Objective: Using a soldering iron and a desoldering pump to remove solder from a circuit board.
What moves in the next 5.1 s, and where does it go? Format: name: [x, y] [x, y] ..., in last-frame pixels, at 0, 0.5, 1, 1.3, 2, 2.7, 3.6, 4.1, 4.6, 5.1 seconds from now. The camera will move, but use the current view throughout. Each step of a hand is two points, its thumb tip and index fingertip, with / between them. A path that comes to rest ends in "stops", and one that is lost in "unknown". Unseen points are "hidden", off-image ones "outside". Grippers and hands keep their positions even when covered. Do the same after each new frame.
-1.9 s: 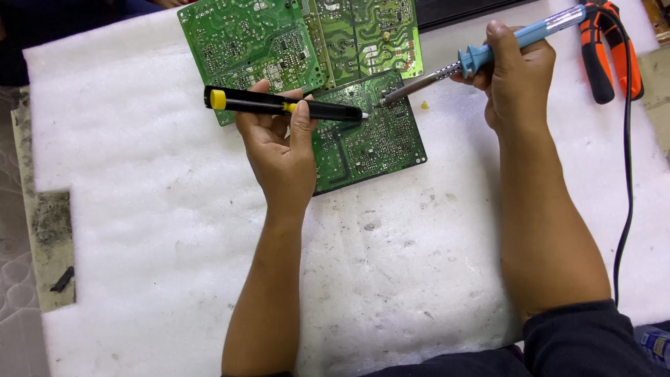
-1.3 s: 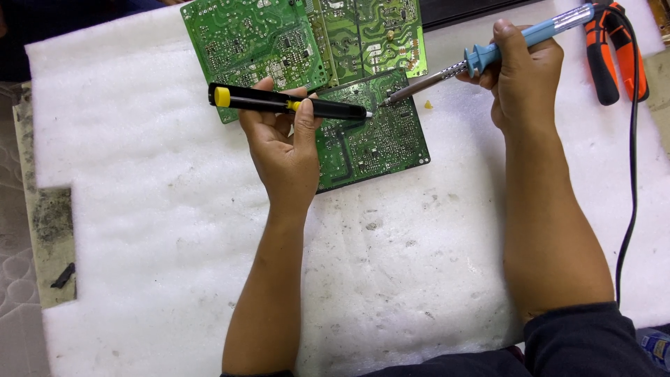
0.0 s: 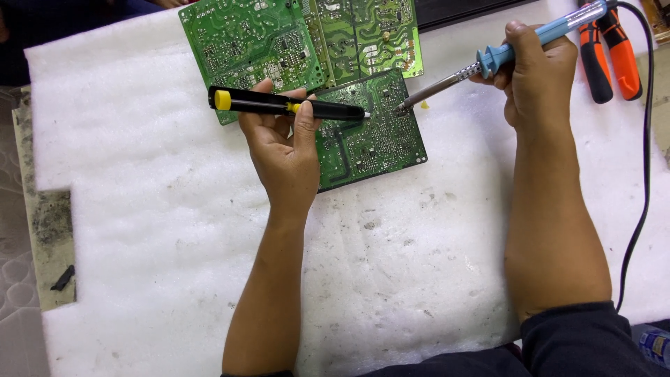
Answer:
blue soldering iron: [500, 57] [503, 61] [514, 60] [526, 54] [518, 46] [482, 51] [444, 66] [443, 66] [459, 58] [446, 62]
black and yellow desoldering pump: [289, 106] [315, 111] [314, 112] [315, 113] [297, 108] [247, 104] stops
left hand: [306, 107]/[273, 86] [333, 116]/[301, 88] [332, 115]/[300, 89] [332, 114]/[300, 88] [313, 109]/[281, 87] [262, 104]/[225, 85] stops
right hand: [511, 22]/[508, 47] [511, 27]/[513, 46] [525, 25]/[524, 54] [542, 17]/[543, 40] [540, 10]/[542, 28] [498, 16]/[496, 43] [454, 36]/[455, 56] [453, 35]/[455, 54] [472, 24]/[474, 53] [459, 30]/[461, 49]

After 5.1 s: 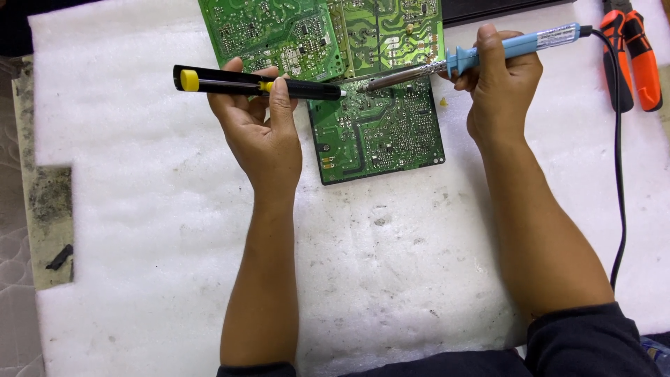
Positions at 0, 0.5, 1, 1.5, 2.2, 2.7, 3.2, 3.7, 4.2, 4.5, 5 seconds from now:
blue soldering iron: [469, 59] [477, 61] [481, 59] [452, 66] [456, 64] [459, 63] [448, 75] [451, 79] [464, 67] [458, 68] [465, 68]
left hand: [279, 84]/[239, 65] [280, 84]/[240, 65] [280, 84]/[240, 64] [266, 82]/[226, 63] [268, 83]/[228, 65] [269, 83]/[228, 64] [272, 83]/[230, 64] stops
right hand: [486, 26]/[485, 46] [493, 26]/[492, 46] [498, 25]/[497, 51] [465, 35]/[462, 60] [468, 34]/[469, 57] [474, 32]/[473, 54] [452, 50]/[455, 67] [453, 54]/[458, 71] [473, 36]/[478, 54] [469, 37]/[472, 55] [471, 39]/[478, 54]

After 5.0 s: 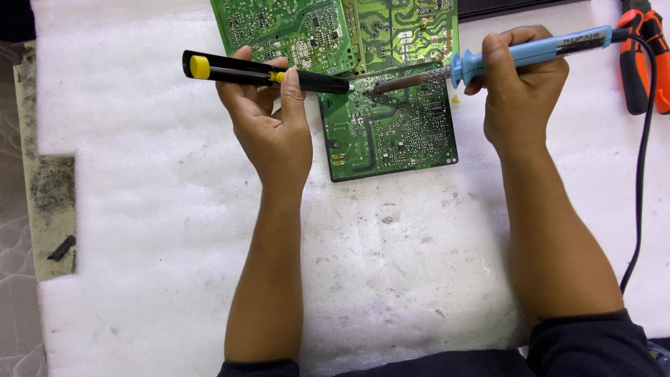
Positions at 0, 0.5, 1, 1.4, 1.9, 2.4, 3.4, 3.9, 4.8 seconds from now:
blue soldering iron: [481, 65] [482, 64] [483, 61] [482, 60] [480, 61] [486, 58] [488, 66] [498, 66] [471, 99]
black and yellow desoldering pump: [268, 75] [270, 76] [269, 76] [269, 76] [270, 75] [279, 75] [318, 120] stops
left hand: [289, 74]/[247, 53] [291, 76]/[248, 55] [291, 75]/[250, 54] [291, 74]/[250, 54] [292, 75]/[250, 54] [306, 77]/[265, 50] [339, 118]/[322, 117] stops
right hand: [489, 34]/[495, 50] [487, 48]/[496, 47] [493, 34]/[500, 44] [492, 34]/[496, 44] [488, 37]/[493, 46] [499, 29]/[501, 42] [500, 33]/[497, 51] [518, 32]/[510, 49] [468, 72]/[478, 90]

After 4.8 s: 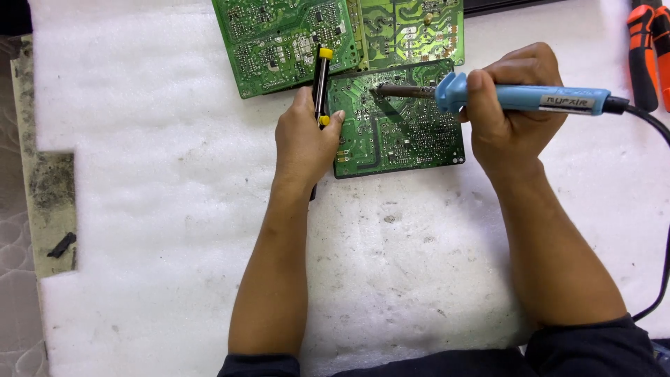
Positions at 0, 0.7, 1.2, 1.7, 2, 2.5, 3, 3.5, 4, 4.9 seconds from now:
blue soldering iron: [476, 96] [486, 72] [507, 67] [517, 61] [510, 64] [513, 58] [503, 60] [518, 60] [513, 59] [533, 54]
black and yellow desoldering pump: [320, 117] [275, 90] [289, 73] [306, 82] [303, 81] [302, 82] [301, 81] [309, 83] [310, 83] [316, 85]
left hand: [340, 114]/[324, 110] [299, 80]/[282, 57] [322, 76]/[307, 61] [335, 81]/[325, 65] [332, 80]/[322, 65] [331, 81]/[320, 67] [329, 78]/[320, 64] [336, 81]/[327, 70] [338, 80]/[330, 70] [344, 84]/[334, 73]
right hand: [474, 69]/[484, 87] [503, 38]/[493, 56] [528, 29]/[521, 51] [538, 22]/[526, 47] [529, 25]/[515, 51] [537, 21]/[521, 45] [520, 23]/[506, 49] [536, 21]/[522, 47] [529, 23]/[517, 49] [556, 17]/[543, 43]

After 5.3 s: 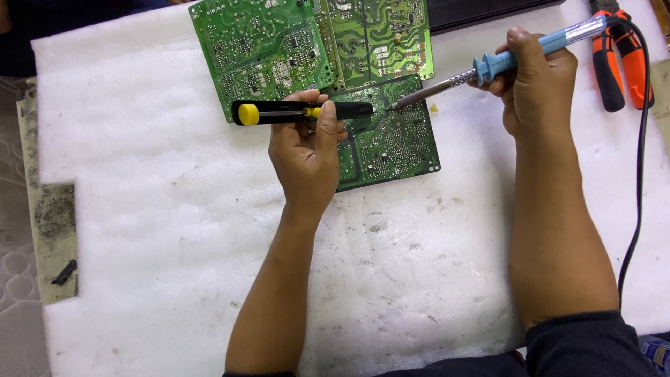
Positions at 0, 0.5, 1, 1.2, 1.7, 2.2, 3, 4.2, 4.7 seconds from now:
blue soldering iron: [498, 64] [490, 64] [487, 66] [478, 67] [496, 63] [475, 66] [476, 66] [501, 61] [499, 63]
black and yellow desoldering pump: [304, 111] [294, 109] [294, 109] [293, 109] [289, 109] [286, 108] [283, 109] [268, 110] [278, 105]
left hand: [329, 109]/[320, 97] [316, 104]/[310, 95] [318, 105]/[310, 96] [316, 104]/[310, 95] [314, 103]/[306, 95] [311, 102]/[303, 94] [307, 103]/[299, 93] [242, 96]/[260, 97] [249, 93]/[267, 94]
right hand: [514, 29]/[505, 55] [504, 29]/[497, 53] [501, 31]/[491, 55] [488, 32]/[482, 57] [512, 26]/[503, 53] [487, 30]/[478, 53] [488, 30]/[480, 54] [518, 24]/[511, 49] [517, 26]/[509, 50]

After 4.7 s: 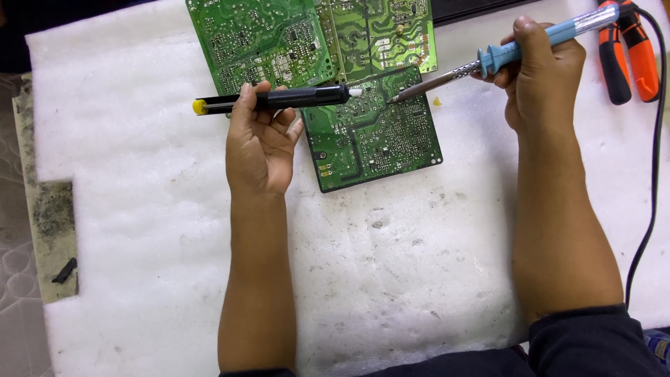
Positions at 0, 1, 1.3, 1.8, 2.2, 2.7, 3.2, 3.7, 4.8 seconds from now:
blue soldering iron: [502, 55] [516, 61] [510, 64] [495, 69] [483, 72] [458, 79] [472, 71] [468, 78] [492, 110]
black and yellow desoldering pump: [276, 99] [279, 101] [281, 100] [286, 101] [286, 101] [282, 102] [279, 101] [277, 102] [259, 100]
left hand: [246, 88]/[265, 88] [249, 90]/[268, 88] [251, 90]/[270, 88] [257, 90]/[275, 88] [266, 90]/[278, 88] [265, 89]/[272, 89] [264, 89]/[271, 88] [264, 89]/[271, 87] [282, 97]/[282, 87]
right hand: [521, 17]/[513, 42] [532, 25]/[528, 48] [526, 27]/[516, 51] [508, 32]/[500, 58] [494, 37]/[489, 57] [465, 45]/[460, 63] [482, 35]/[475, 56] [475, 40]/[471, 63] [517, 80]/[497, 104]

